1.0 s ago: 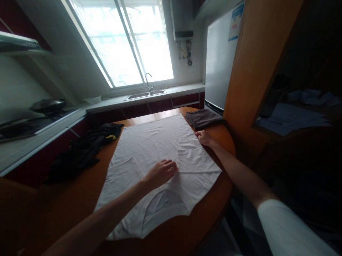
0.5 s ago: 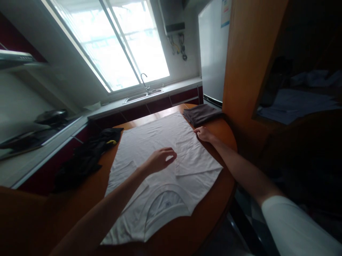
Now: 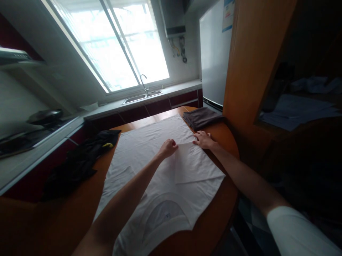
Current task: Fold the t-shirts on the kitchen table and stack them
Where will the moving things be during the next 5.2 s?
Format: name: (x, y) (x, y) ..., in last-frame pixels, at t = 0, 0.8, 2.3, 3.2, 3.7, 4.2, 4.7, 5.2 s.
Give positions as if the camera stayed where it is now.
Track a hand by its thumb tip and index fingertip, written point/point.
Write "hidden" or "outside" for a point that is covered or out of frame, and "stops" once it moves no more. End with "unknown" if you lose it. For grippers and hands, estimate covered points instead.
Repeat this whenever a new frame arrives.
white t-shirt: (154, 151) (153, 153) (152, 163) stops
left hand: (175, 146)/(175, 147) (186, 155)/(189, 147) (134, 177)/(140, 174) (136, 175)/(141, 171) (121, 173)/(126, 169) (117, 175)/(123, 171) (126, 178)/(131, 174) (129, 178)/(134, 174)
right hand: (193, 142)/(193, 136) (188, 149)/(190, 141) (180, 144)/(181, 144) (199, 162)/(197, 151) (191, 153)/(191, 143) (186, 150)/(188, 140) (185, 154)/(189, 145) (187, 151)/(192, 143)

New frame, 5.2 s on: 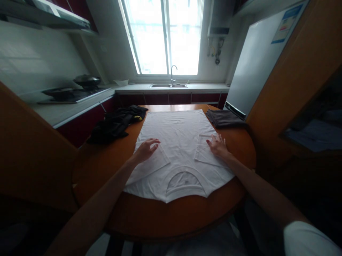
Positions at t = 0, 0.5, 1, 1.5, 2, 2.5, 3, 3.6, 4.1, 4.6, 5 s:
left hand: (158, 145)/(161, 144) (160, 146)/(162, 145) (160, 147)/(163, 146) (159, 150)/(158, 144) (158, 149)/(157, 142) (150, 146)/(148, 141) (149, 147)/(146, 141) (150, 150)/(148, 143) (150, 149)/(148, 143) (150, 150)/(148, 143) (156, 156)/(157, 146)
right hand: (207, 140)/(211, 136) (198, 148)/(199, 140) (194, 157)/(193, 145) unknown

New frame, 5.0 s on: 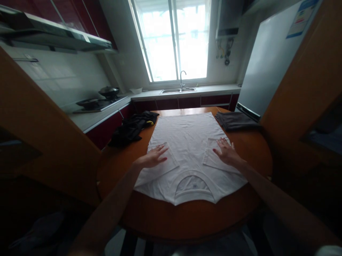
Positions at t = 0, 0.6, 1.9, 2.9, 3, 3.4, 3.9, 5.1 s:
left hand: (166, 158)/(167, 149) (165, 198)/(171, 189) (140, 192)/(148, 191) (133, 192)/(137, 193) (136, 178)/(139, 180) (151, 153)/(150, 153) (150, 152)/(149, 152) (154, 138)/(154, 138)
right hand: (214, 149)/(216, 141) (221, 188)/(217, 187) (249, 182)/(241, 179) (256, 177)/(251, 178) (249, 165)/(246, 166) (226, 144)/(227, 145) (228, 142)/(229, 142) (220, 131)/(220, 132)

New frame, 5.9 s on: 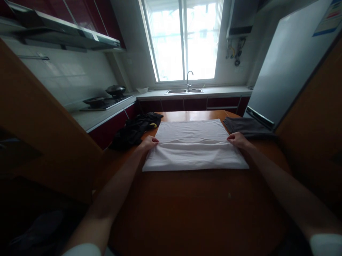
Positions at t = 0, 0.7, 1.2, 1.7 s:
left hand: (159, 144)/(158, 143) (176, 142)/(178, 140) (190, 151)/(188, 144) (185, 148)/(183, 142)
right hand: (229, 140)/(227, 141) (211, 140)/(210, 138) (195, 151)/(197, 142) (205, 145)/(209, 140)

